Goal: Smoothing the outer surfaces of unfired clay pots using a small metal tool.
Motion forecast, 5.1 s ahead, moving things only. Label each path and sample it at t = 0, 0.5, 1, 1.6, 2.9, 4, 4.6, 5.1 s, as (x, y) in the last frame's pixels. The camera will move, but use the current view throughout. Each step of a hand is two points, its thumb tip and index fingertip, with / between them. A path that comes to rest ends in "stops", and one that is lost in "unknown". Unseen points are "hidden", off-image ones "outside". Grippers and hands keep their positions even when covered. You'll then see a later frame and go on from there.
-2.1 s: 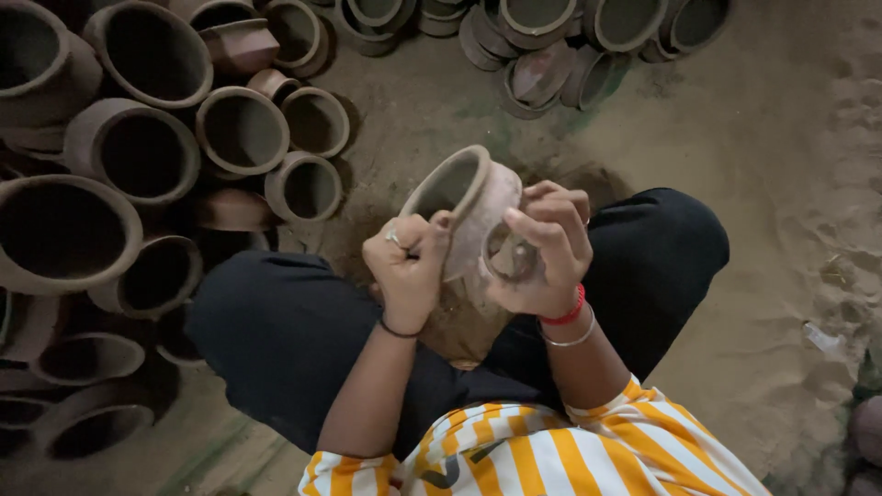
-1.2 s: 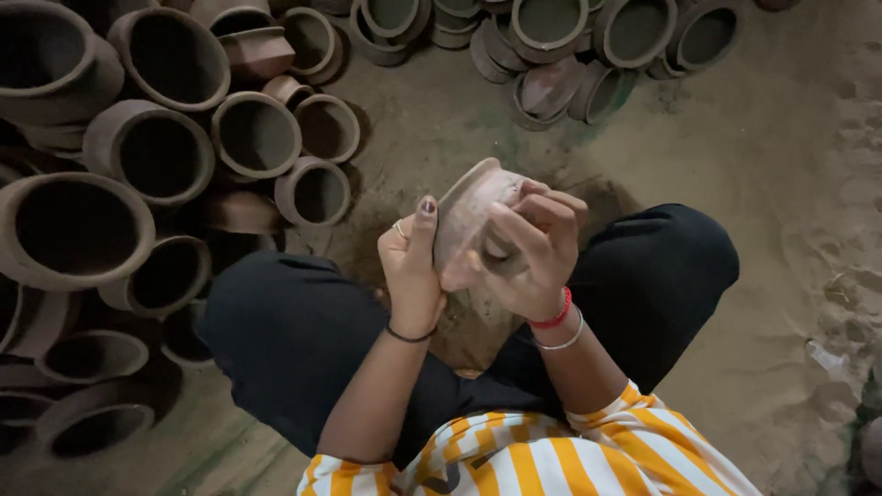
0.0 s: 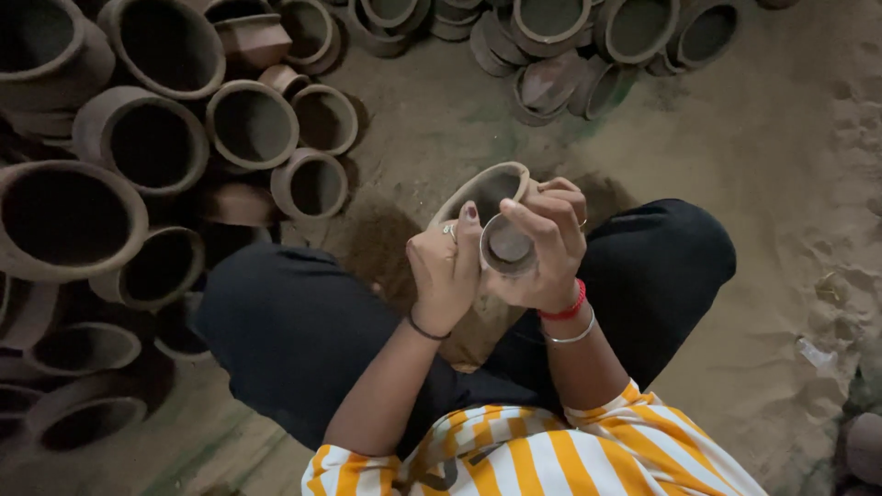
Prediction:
small unfired clay pot: (485, 216) (460, 202) (457, 201) (477, 215) (499, 240) (442, 217) (477, 225) (486, 260)
metal ring scraping tool: (509, 244) (503, 252) (497, 253) (485, 232) (579, 228) (520, 217) (559, 191) (557, 235)
left hand: (471, 209)/(471, 249) (442, 197)/(440, 213) (397, 178)/(409, 229) (443, 196)/(454, 237) (441, 281)/(484, 218) (491, 258)/(481, 216) (421, 263)/(466, 215) (420, 296)/(467, 222)
right hand: (478, 239)/(506, 203) (479, 260)/(500, 217) (470, 252)/(492, 223) (457, 238)/(485, 192) (580, 255)/(561, 194) (536, 225)/(512, 190) (576, 206)/(546, 159) (564, 259)/(545, 212)

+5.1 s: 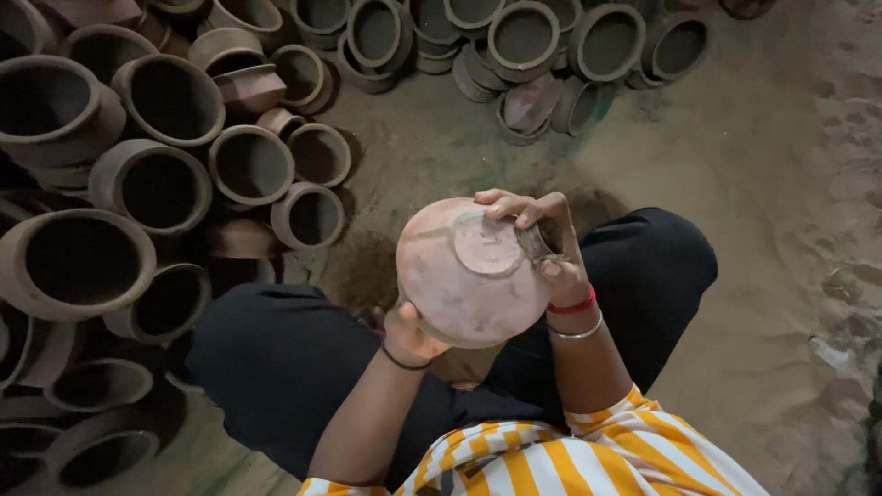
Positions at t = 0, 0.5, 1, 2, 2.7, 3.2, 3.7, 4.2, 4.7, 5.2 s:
small unfired clay pot: (473, 271) (456, 242) (394, 211) (419, 222) (377, 202) (390, 181) (374, 176) (375, 183) (403, 202) (411, 210)
metal ring scraping tool: (536, 244) (508, 231) (506, 255) (464, 246) (424, 282) (420, 275) (431, 276) (433, 274) (450, 155) (434, 213)
left hand: (410, 307)/(457, 237) (509, 297)/(513, 266) (318, 216)/(339, 198) (339, 217)/(366, 198) (311, 218)/(338, 179) (324, 208)/(342, 180) (308, 212)/(326, 185) (301, 212)/(326, 183) (341, 204)/(360, 230) (347, 211)/(364, 234)
right hand: (543, 265)/(524, 223) (516, 250)/(503, 214) (514, 254)/(498, 217) (426, 270)/(466, 203) (403, 297)/(431, 248) (416, 287)/(438, 246) (409, 291)/(433, 243) (411, 296)/(437, 248) (443, 187)/(452, 132) (413, 234)/(460, 168)

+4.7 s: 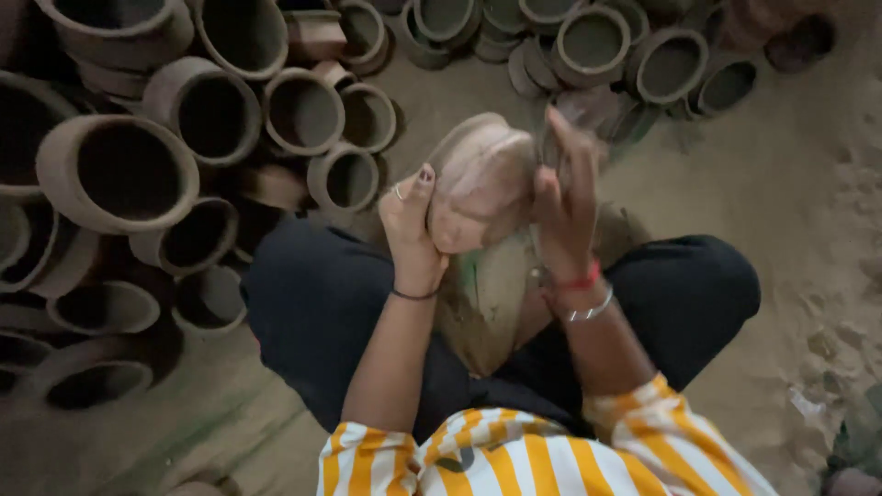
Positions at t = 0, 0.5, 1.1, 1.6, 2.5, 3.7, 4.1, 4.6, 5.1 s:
small unfired clay pot: (481, 185) (489, 193) (538, 225) (530, 229) (541, 253) (537, 261) (536, 258) (559, 278) (544, 254)
metal ring scraping tool: (549, 146) (528, 198) (546, 227) (561, 251) (613, 257) (598, 295) (576, 279) (634, 212) (624, 226)
left hand: (420, 174)/(430, 204) (427, 182)/(437, 209) (505, 220)/(489, 244) (510, 216)/(488, 254) (491, 225)/(481, 261) (486, 233)/(478, 266) (494, 235)/(480, 268) (532, 277)/(491, 276) (568, 274)/(523, 274)
right hand: (538, 175)/(552, 124) (502, 215)/(566, 159) (582, 206)/(568, 195) (529, 255)/(563, 205) (589, 272)/(611, 227) (556, 285)/(583, 245) (540, 289)/(569, 234) (657, 212)/(611, 191) (631, 240)/(624, 195)

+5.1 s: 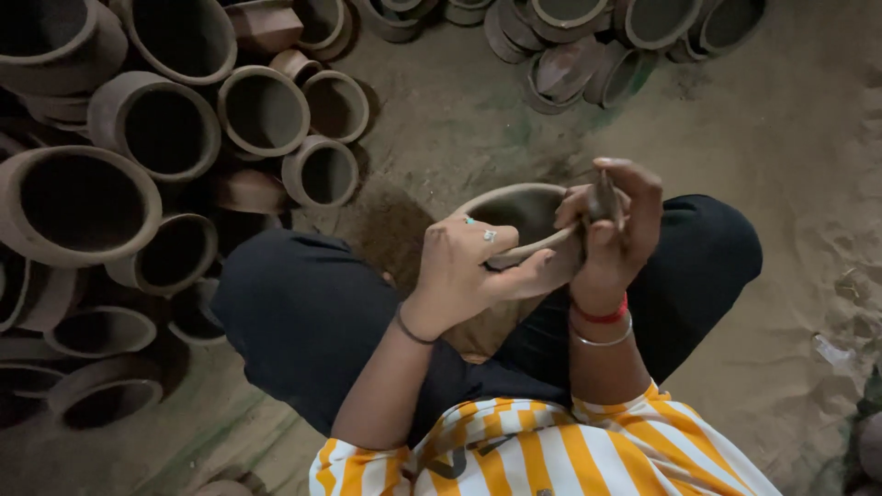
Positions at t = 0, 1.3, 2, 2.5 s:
small unfired clay pot: (518, 240) (500, 229) (497, 228) (521, 237)
metal ring scraping tool: (604, 201) (533, 259) (536, 277) (552, 260)
left hand: (547, 258)/(499, 262) (502, 214)/(490, 252) (491, 211)/(474, 255) (553, 256)/(525, 268)
right hand: (610, 219)/(603, 163) (482, 258)/(535, 216) (506, 266)/(531, 230) (556, 279)/(558, 196)

